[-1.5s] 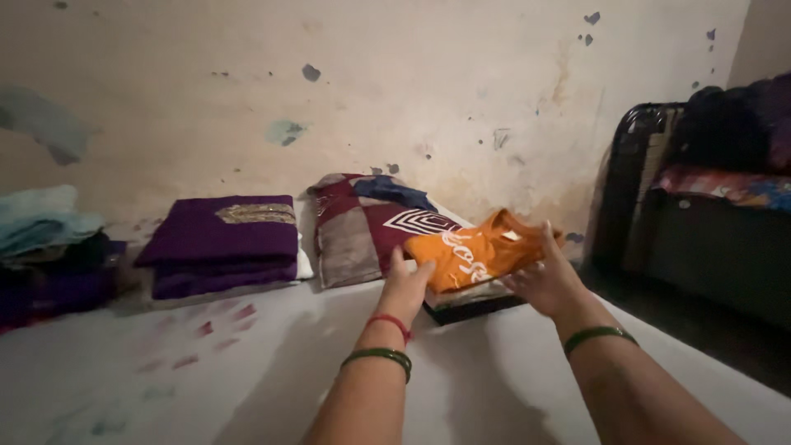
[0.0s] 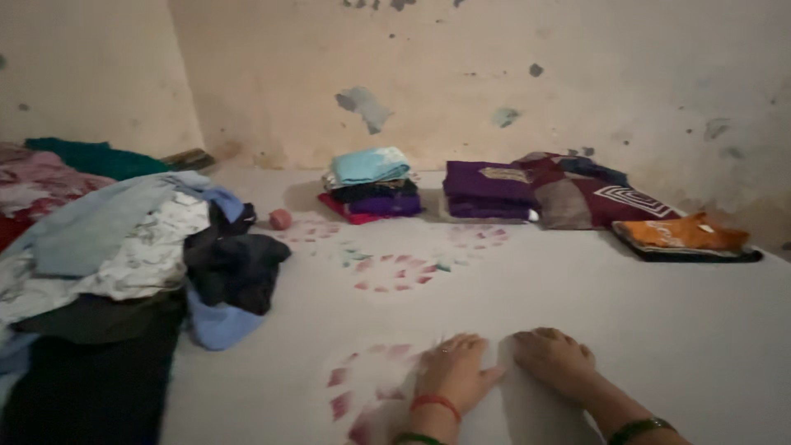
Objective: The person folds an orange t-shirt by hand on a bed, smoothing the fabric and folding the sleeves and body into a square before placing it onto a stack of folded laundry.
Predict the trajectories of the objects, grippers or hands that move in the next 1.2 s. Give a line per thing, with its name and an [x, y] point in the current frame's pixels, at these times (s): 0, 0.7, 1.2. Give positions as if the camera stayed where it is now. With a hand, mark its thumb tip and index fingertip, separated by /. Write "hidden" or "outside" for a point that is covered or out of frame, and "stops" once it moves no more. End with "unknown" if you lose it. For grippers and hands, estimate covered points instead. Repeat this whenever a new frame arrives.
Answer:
small black garment: [237, 266] [237, 266] [267, 264]
left hand: [497, 371]/[482, 348] [307, 319]/[281, 308] [354, 311]/[347, 290]
right hand: [525, 359]/[525, 340] [352, 336]/[357, 315] [367, 340]/[382, 307]

